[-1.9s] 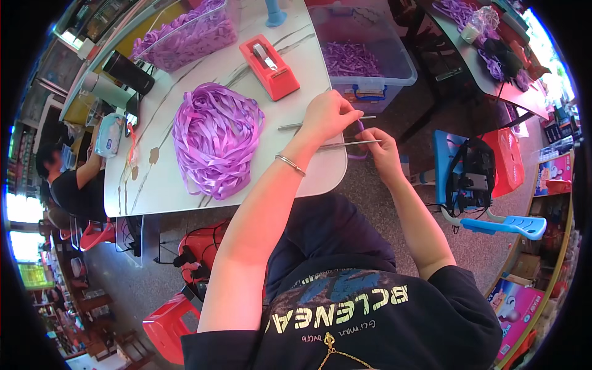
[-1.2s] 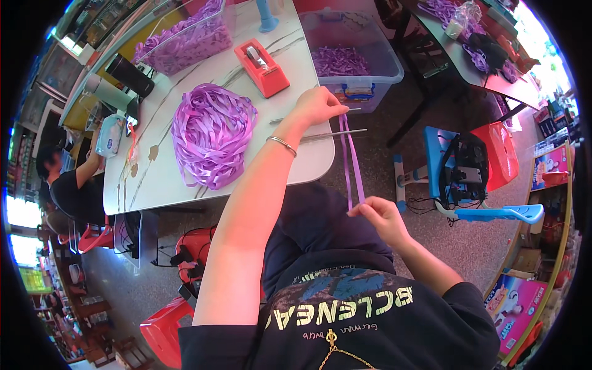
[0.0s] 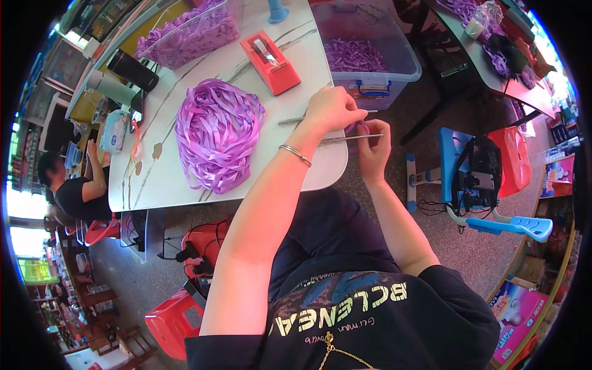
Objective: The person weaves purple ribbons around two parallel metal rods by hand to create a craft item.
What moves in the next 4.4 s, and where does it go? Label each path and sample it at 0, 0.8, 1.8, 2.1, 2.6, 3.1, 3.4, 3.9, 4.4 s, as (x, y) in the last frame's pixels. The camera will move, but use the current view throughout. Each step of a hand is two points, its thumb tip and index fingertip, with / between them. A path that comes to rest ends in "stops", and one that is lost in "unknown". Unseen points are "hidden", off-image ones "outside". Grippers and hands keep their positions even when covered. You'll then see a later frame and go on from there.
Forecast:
purple ribbon strip: (359, 129) (356, 136) (359, 139) (364, 157) (371, 194) (370, 191) (369, 192) (378, 146) (353, 93)
left hand: (361, 116)/(352, 118) (362, 117)/(351, 117) (357, 121)/(350, 117) (359, 121)/(351, 116) (359, 117)/(352, 113) (358, 105)/(352, 108) (357, 107)/(350, 109) (355, 110)/(349, 110) (348, 102)/(345, 106)
right hand: (356, 130)/(366, 124) (365, 125)/(365, 124) (364, 146)/(357, 148) (369, 191)/(365, 194) (375, 279)/(371, 276) (374, 275)/(370, 274) (373, 275)/(369, 273) (431, 220)/(414, 161) (341, 38)/(334, 43)

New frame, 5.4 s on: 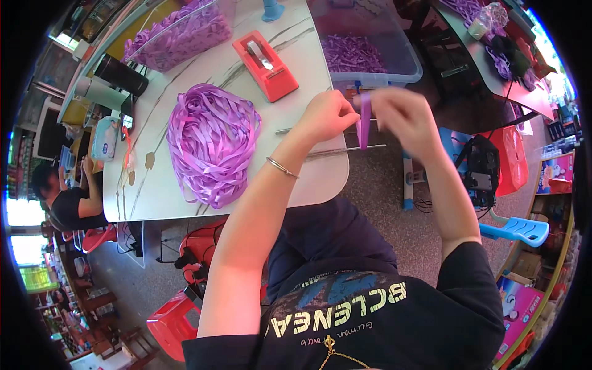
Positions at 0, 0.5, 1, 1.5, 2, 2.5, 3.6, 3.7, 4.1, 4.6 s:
purple ribbon strip: (364, 122) (363, 135) (361, 135) (360, 134) (365, 134) (367, 134) (365, 138) (366, 138) (366, 137) (368, 148)
left hand: (356, 118)/(350, 117) (356, 113)/(351, 113) (360, 118)/(354, 117) (357, 119)/(352, 117) (362, 117)/(356, 118) (345, 149)/(364, 160) (363, 159)/(365, 172) (364, 159)/(366, 172) (365, 160)/(365, 166) (364, 161)/(363, 158)
right hand: (378, 105)/(363, 101) (357, 122)/(351, 127) (368, 148)/(364, 147) (369, 148)/(358, 148) (368, 149)/(362, 155) (372, 152)/(367, 162) (276, 62)/(281, 68) (272, 61)/(277, 65) (285, 84)/(289, 88) (290, 80)/(301, 78)

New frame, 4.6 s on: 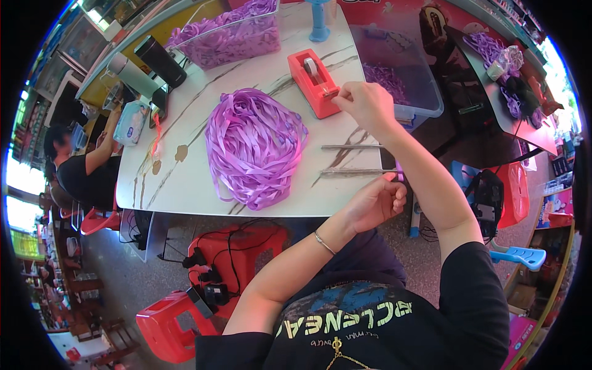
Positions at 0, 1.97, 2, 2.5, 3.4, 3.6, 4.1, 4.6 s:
left hand: (395, 182)/(394, 180) (394, 187)/(407, 176) stops
right hand: (337, 101)/(345, 101) (394, 160)/(380, 155) (394, 160)/(380, 155) (395, 158)/(387, 164) (401, 158)/(394, 167) (392, 161)/(387, 167) (386, 162)/(378, 170) (417, 152)/(412, 167)

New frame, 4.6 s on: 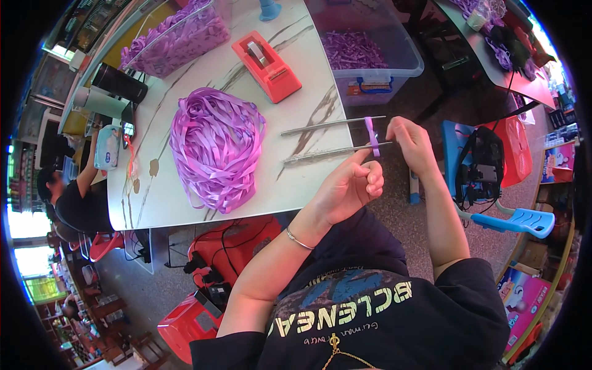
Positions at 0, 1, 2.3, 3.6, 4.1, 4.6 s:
left hand: (368, 169)/(383, 146) (367, 170)/(380, 145) (255, 69)/(253, 62) (239, 73)/(239, 70) unknown
right hand: (392, 121)/(391, 137) (375, 132)/(384, 140) (383, 102)/(383, 94) (294, 70)/(293, 63) (296, 68)/(294, 61) (296, 60)/(295, 65)

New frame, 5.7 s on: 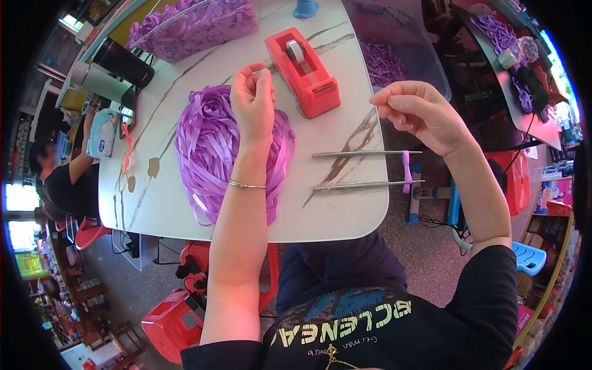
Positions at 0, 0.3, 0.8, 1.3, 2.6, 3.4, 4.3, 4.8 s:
purple ribbon strip: (407, 171) (407, 171) (407, 171) (406, 172) (440, 144) hidden hidden hidden
right hand: (390, 99)/(380, 105) (376, 97)/(371, 95) (430, 132)/(424, 135) (402, 153)/(389, 159) (433, 143)/(431, 128) (341, 210)/(333, 204) stops

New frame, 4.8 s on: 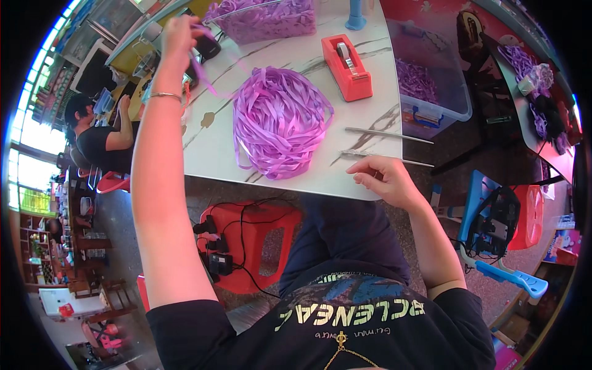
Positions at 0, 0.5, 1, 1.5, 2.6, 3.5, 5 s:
purple ribbon strip: (201, 67) (372, 128) (396, 200) (413, 200) (421, 187) (391, 194) (405, 206)
left hand: (192, 17)/(196, 18) (328, 80)/(335, 100) (372, 179)/(376, 183) (385, 211)/(391, 192) (427, 158)/(434, 164) (355, 146)/(365, 154) (351, 177)/(345, 193)
right hand: (358, 179)/(353, 172) (390, 173)/(406, 116) (418, 193)/(420, 183) (432, 195)/(439, 182) (414, 212)/(405, 212) (419, 236)/(420, 232) (455, 214)/(459, 205)

